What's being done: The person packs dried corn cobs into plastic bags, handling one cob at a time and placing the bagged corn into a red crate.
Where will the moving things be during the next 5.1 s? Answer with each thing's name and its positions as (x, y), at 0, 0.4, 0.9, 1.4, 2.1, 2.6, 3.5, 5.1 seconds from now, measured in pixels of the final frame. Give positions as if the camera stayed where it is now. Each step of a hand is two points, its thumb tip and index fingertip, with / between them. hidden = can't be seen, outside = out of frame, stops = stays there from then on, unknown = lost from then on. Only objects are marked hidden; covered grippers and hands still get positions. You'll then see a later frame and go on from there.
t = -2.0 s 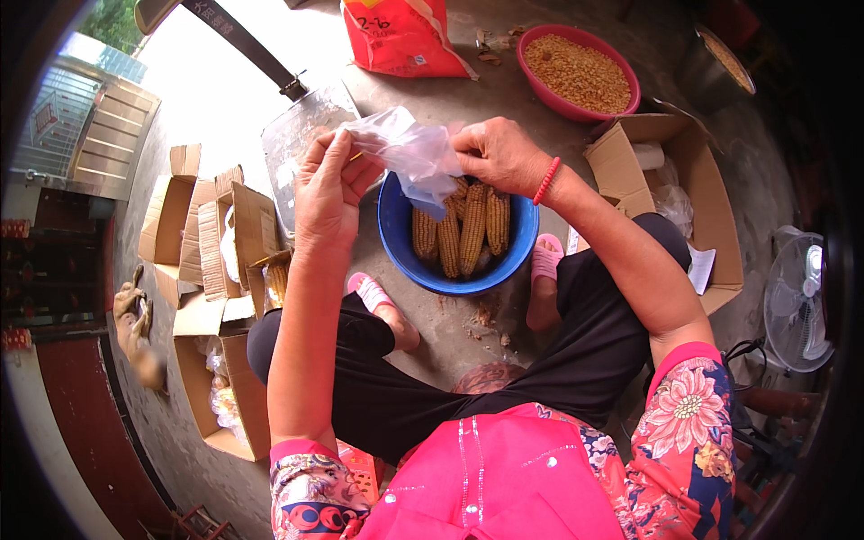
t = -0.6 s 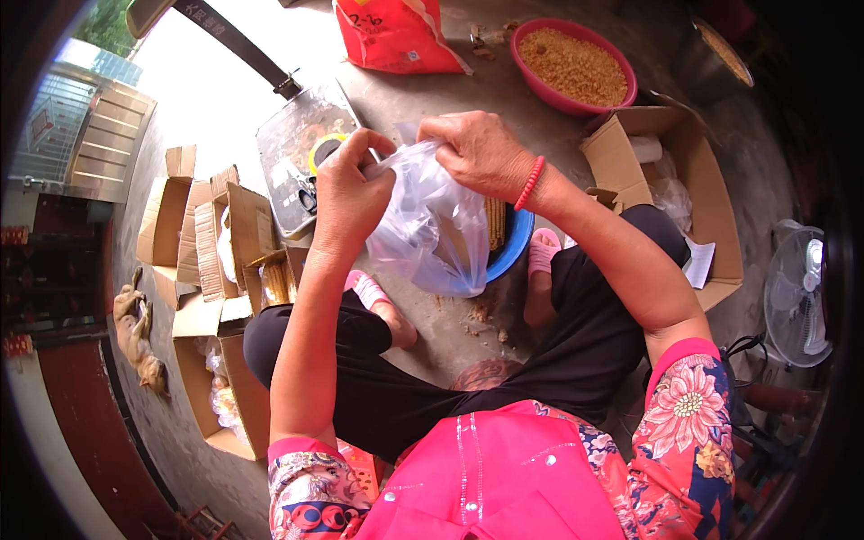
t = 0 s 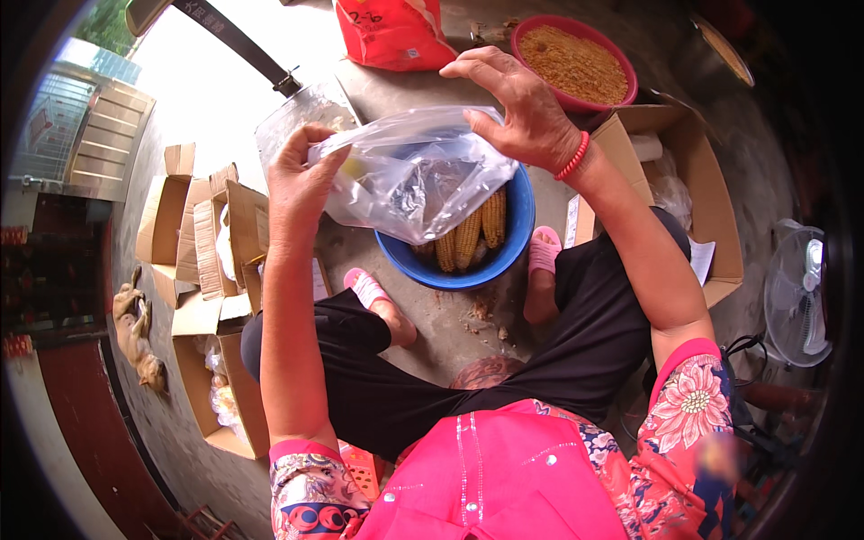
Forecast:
clear plastic bag: (412, 173) (399, 152) (350, 159) (294, 150) (304, 159) (365, 136) (502, 151) (387, 107)
dried corn cob: (424, 246) (424, 246) (424, 246) (424, 246) (323, 233) (350, 252) (451, 78) (270, 140)
left hand: (341, 148)/(337, 142) (323, 132)/(331, 120) (267, 123)/(274, 128) (239, 119)/(250, 121) (265, 119)/(269, 117) (358, 120)/(347, 109) (477, 296)/(486, 280) (295, 133)/(308, 120)
right hand: (470, 110)/(448, 76) (448, 193)/(456, 182) (421, 175)/(429, 192) (431, 236)/(442, 240) (420, 208)/(427, 226) (455, 228)/(429, 250) (474, 90)/(472, 88) (450, 162)/(458, 114)

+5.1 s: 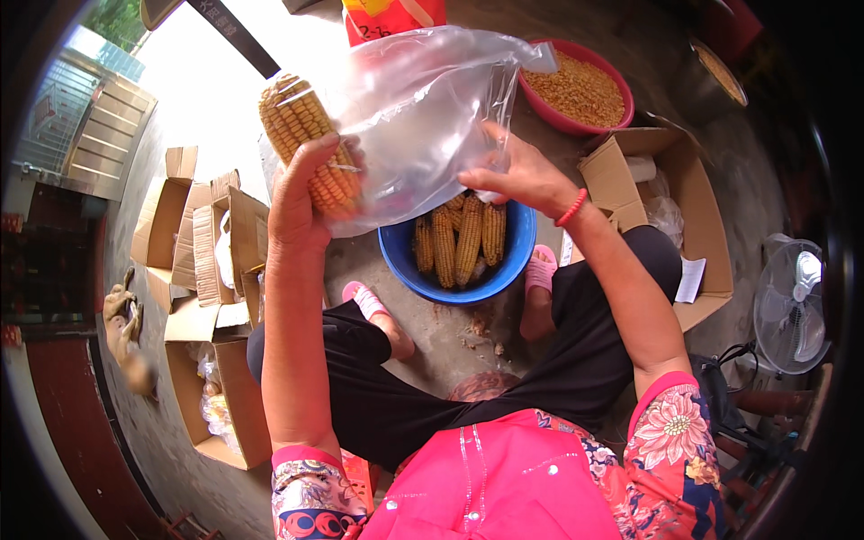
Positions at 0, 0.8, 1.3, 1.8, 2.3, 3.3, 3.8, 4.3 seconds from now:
clear plastic bag: (412, 124) (398, 163) (402, 187) (448, 134) (341, 149) (341, 459) (329, 449) hidden
dried corn cob: (311, 146) (302, 160) (343, 159) (406, 161) (308, 163) (341, 460) (329, 449) hidden
left hand: (325, 141)/(335, 130) (330, 173)/(328, 156) (367, 196)/(364, 155) (433, 204)/(435, 154) (321, 173)/(324, 156) (337, 462)/(340, 459) (322, 446)/(322, 442) (247, 387)/(245, 375)
right hand: (467, 181)/(474, 135) (572, 86)/(580, 38) (447, 252)/(437, 236) (470, 130)/(450, 105) (462, 181)/(445, 150) (509, 199)/(494, 183) (539, 162)/(530, 144) (682, 202)/(680, 195)

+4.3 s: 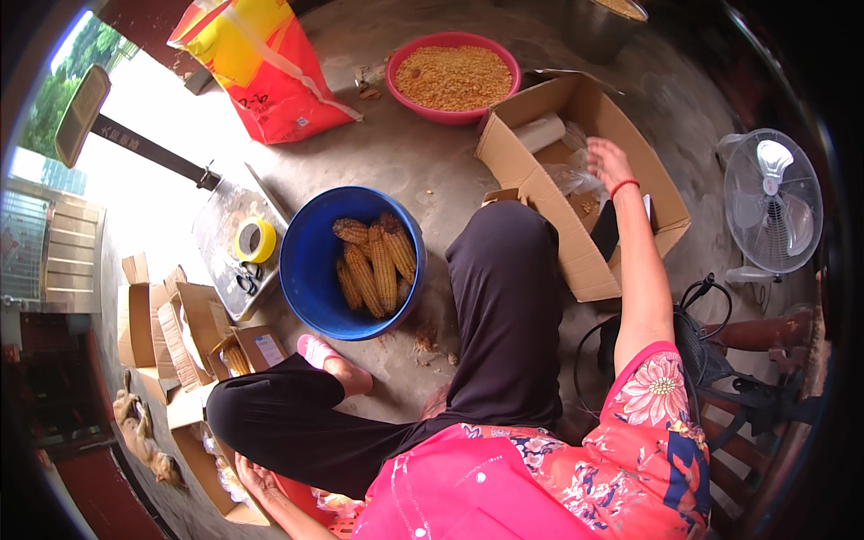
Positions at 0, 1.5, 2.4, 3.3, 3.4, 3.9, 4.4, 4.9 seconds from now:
clear plastic bag: (578, 173) (414, 120) (242, 248) (245, 213) (260, 213) (241, 242) (236, 227) (264, 211)
left hand: (243, 454)/(239, 444) (268, 240)/(220, 181) (176, 252)/(183, 243) (232, 251)/(249, 221) (264, 254)/(277, 237) (208, 239)/(216, 231) (206, 242)/(195, 222) (237, 238)/(264, 245)
right hand: (592, 146)/(587, 139) (431, 116)/(412, 121) (293, 287)/(281, 278) (281, 165)/(266, 176) (289, 150)/(276, 158) (287, 250)/(316, 279) (299, 268)/(306, 250) (278, 179)/(278, 187)

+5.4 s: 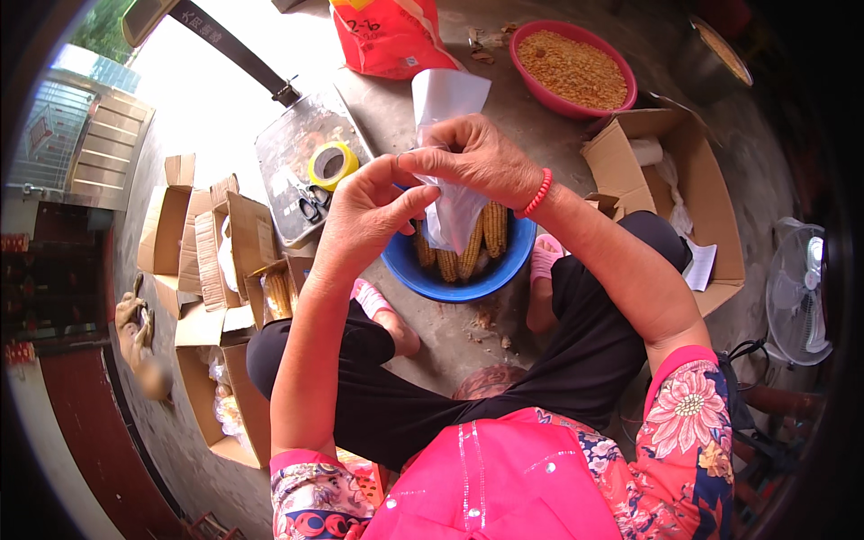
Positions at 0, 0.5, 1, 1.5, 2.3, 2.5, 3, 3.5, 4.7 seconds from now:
clear plastic bag: (448, 155) (420, 148) (413, 165) (414, 161) (395, 210) (347, 215) (416, 186) (396, 163) (309, 189)
left hand: (433, 188)/(428, 175) (338, 154)/(340, 158) (377, 155)/(357, 128) (325, 164)/(335, 142) (361, 170)/(365, 148) (337, 160)/(337, 141) (338, 168)/(343, 150) (310, 156)/(306, 138) (262, 151)/(268, 156)
right hand: (406, 164)/(426, 179) (442, 131)/(431, 131) (436, 160)/(446, 153) (463, 150)/(447, 153) (441, 133)/(442, 141) (421, 171)/(417, 122) (469, 117)/(452, 111) (488, 110)/(464, 96) (506, 217)/(509, 214)

